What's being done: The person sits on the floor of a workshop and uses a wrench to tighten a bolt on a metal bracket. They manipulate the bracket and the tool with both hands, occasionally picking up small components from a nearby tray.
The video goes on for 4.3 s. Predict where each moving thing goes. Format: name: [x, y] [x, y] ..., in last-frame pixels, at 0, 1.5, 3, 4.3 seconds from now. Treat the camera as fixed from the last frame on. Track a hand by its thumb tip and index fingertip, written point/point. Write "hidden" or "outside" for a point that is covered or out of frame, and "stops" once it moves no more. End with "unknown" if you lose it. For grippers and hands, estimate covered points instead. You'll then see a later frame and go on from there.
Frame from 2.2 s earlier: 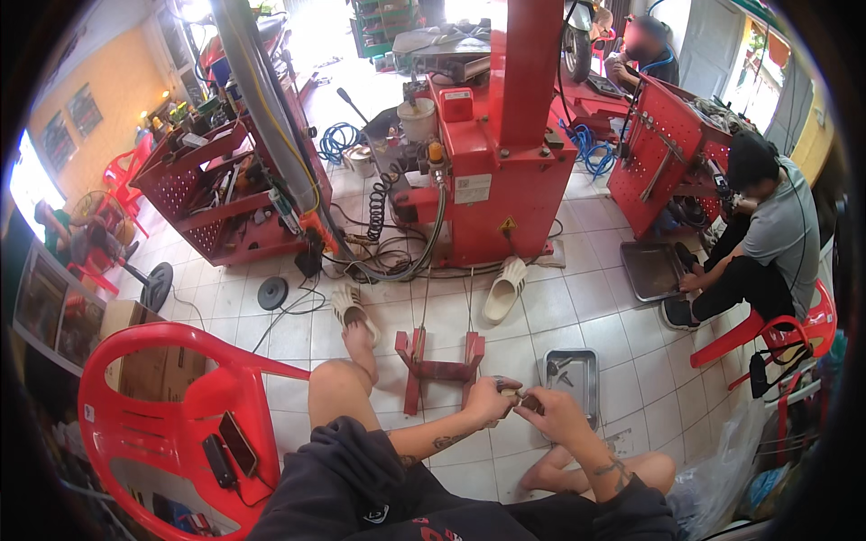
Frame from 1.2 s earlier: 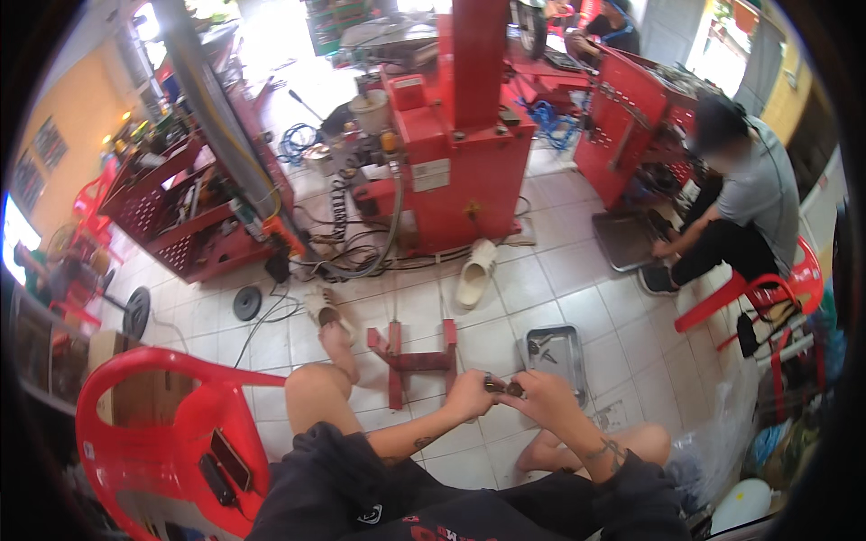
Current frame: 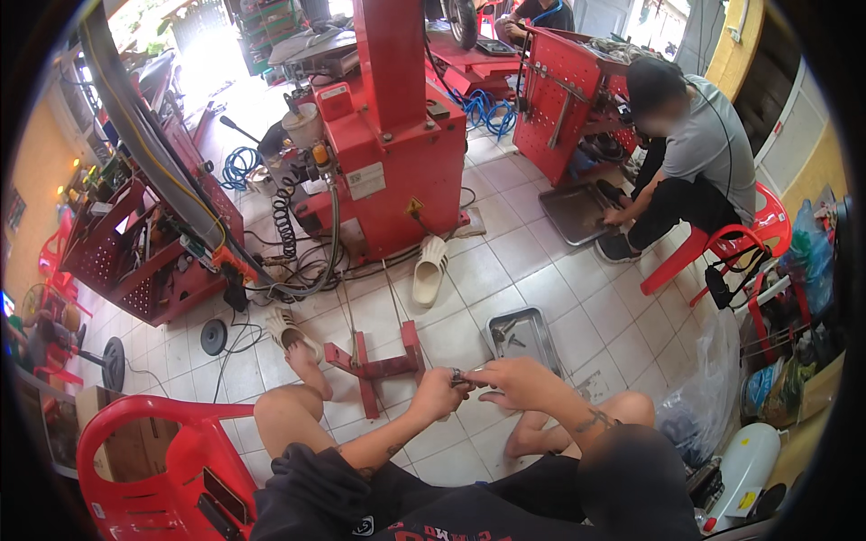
left hand: [469, 387]/[473, 384] [470, 392]/[472, 384] [464, 382]/[460, 372] [460, 375]/[460, 369]
right hand: [476, 397]/[471, 380] [470, 385]/[488, 373] [469, 395]/[474, 363] [471, 386]/[475, 364]

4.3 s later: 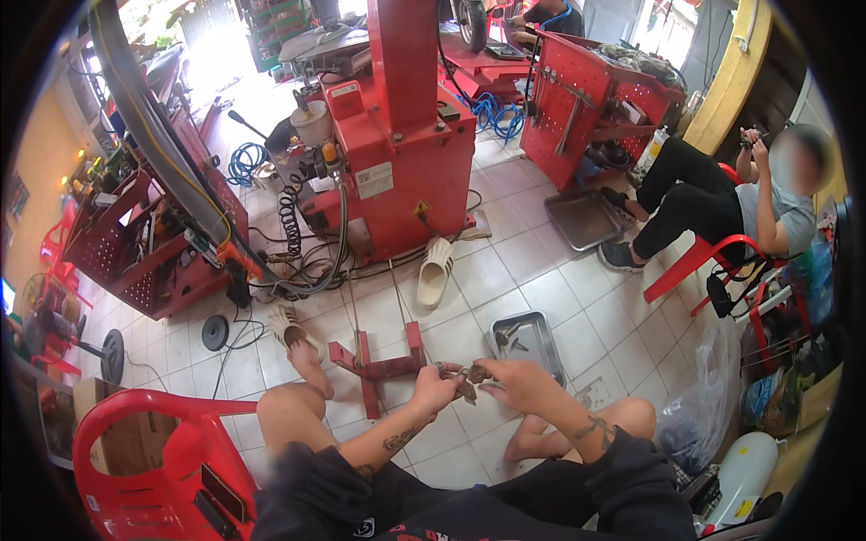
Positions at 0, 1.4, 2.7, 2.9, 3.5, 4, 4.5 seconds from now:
right hand: [476, 389]/[480, 367] [480, 394]/[487, 373] [477, 394]/[480, 370] [486, 391]/[486, 367] [476, 394]/[479, 369] [479, 393]/[490, 372] [483, 391]/[498, 374]

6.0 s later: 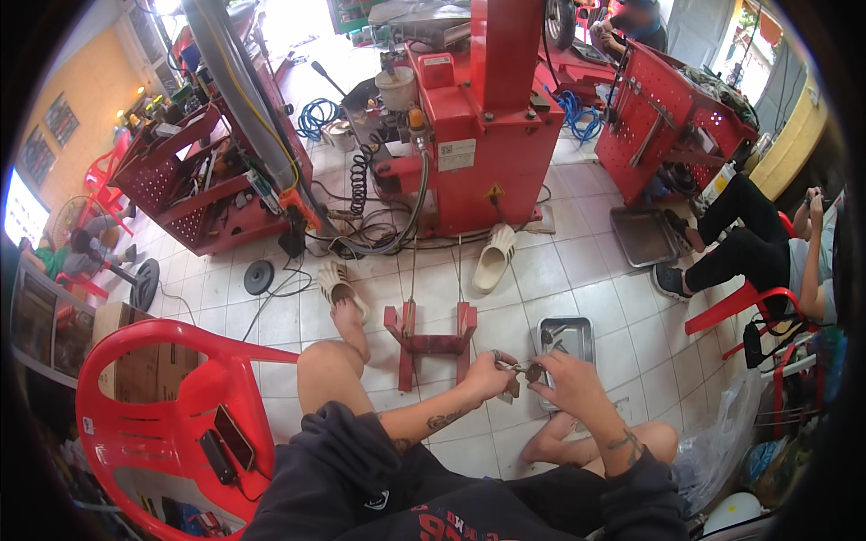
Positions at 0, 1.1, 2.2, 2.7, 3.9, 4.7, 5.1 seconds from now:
metal bracket: [509, 376] [507, 379] [509, 377] [516, 384] [518, 397] [514, 373] [512, 391]
left hand: [514, 374]/[514, 366] [515, 377]/[514, 369] [515, 376]/[513, 368] [519, 380]/[517, 376] [519, 402]/[514, 402] [499, 389]/[513, 371] [493, 395]/[503, 390]
right hand: [526, 386]/[541, 369] [530, 387]/[544, 370] [527, 391]/[544, 376] [524, 389]/[548, 381] [526, 391]/[535, 385] [533, 396]/[522, 386] [533, 403]/[519, 393]

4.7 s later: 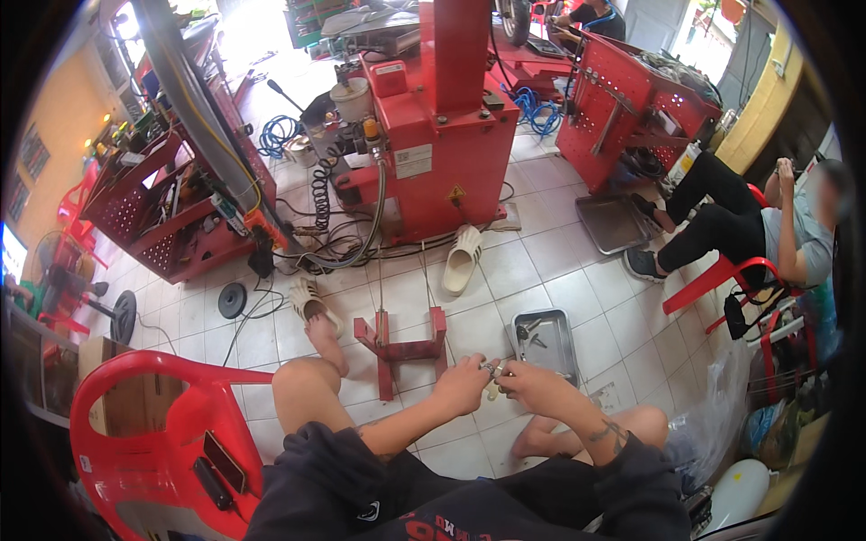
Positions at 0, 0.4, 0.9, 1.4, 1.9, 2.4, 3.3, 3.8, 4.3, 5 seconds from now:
metal bracket: [489, 372] [490, 390] [482, 374] [491, 387] [495, 376] [486, 370] [482, 378] [477, 368] [476, 365] [495, 375]
T-handle wrench: [501, 372] [501, 381] [503, 366] [510, 388] [519, 383] [519, 369] [516, 375] [508, 362] [507, 369] [533, 369]
left hand: [475, 390]/[488, 370] [470, 396]/[480, 389] [471, 382]/[476, 381] [493, 395]/[496, 381] [502, 411]/[510, 375] [486, 379]/[486, 366] [481, 392]/[476, 388] [478, 385]/[474, 385] [481, 380]/[472, 376] [491, 398]/[503, 371]
right hand: [510, 393]/[497, 384] [511, 400]/[495, 391] [524, 372]/[509, 360] [509, 396]/[492, 381] [515, 390]/[500, 375] [515, 379]/[509, 360] [525, 351]/[525, 357] [525, 371]/[514, 354] [513, 355]/[507, 354] [532, 355]/[537, 354]

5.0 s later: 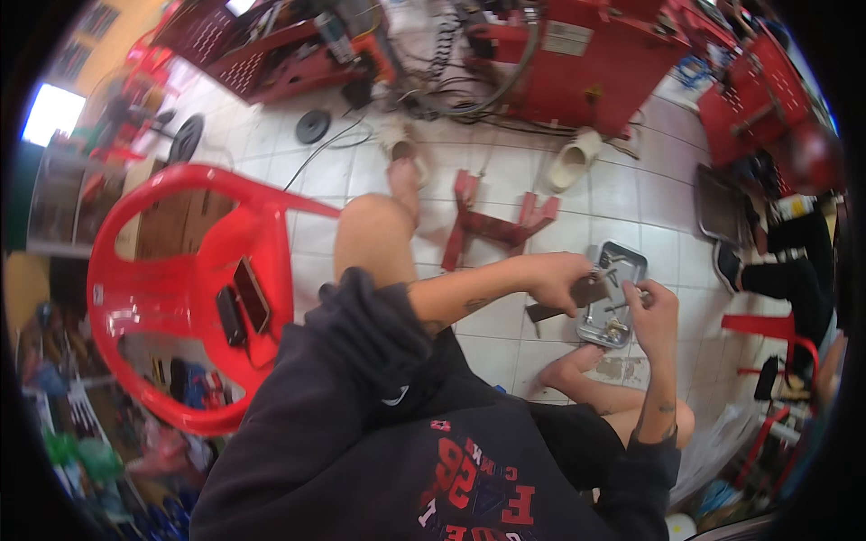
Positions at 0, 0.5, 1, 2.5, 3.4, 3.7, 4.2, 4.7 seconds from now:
metal bracket: [585, 292] [597, 263] [587, 261] [563, 272] [573, 266] [569, 264] [569, 256] [578, 258]
T-handle wrench: [621, 304] [638, 290] [615, 281] [587, 292] [585, 285] [584, 283] [602, 277] [611, 279]
left hand: [572, 316]/[593, 291] [605, 287]/[593, 272] [593, 280]/[569, 264] [569, 290]/[547, 274] [571, 289]/[557, 274] [572, 284]/[554, 267] [582, 276]/[568, 266] [587, 279]/[568, 267]
right hand: [628, 290]/[630, 290] [646, 278]/[634, 297] [646, 286]/[625, 281] [497, 358]/[508, 332] [626, 435]/[627, 386] [610, 331]/[612, 277] [604, 291]/[605, 267] [625, 288]/[622, 269]

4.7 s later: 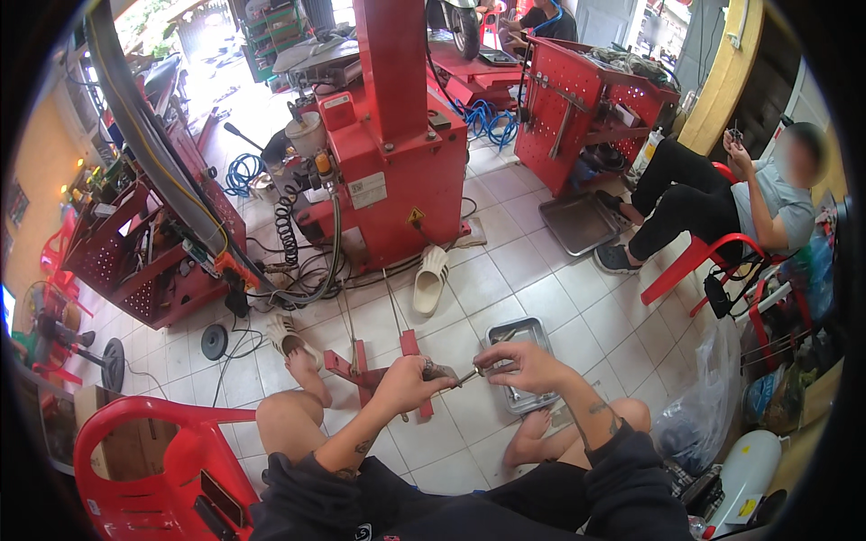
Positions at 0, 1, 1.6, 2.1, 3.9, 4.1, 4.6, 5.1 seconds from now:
right hand: [489, 373]/[479, 360] [480, 389]/[477, 380] [480, 371]/[478, 368] [476, 383]/[476, 370] [482, 382]/[482, 371] [478, 387]/[482, 382] [479, 388]/[484, 385] [479, 385]/[473, 383]

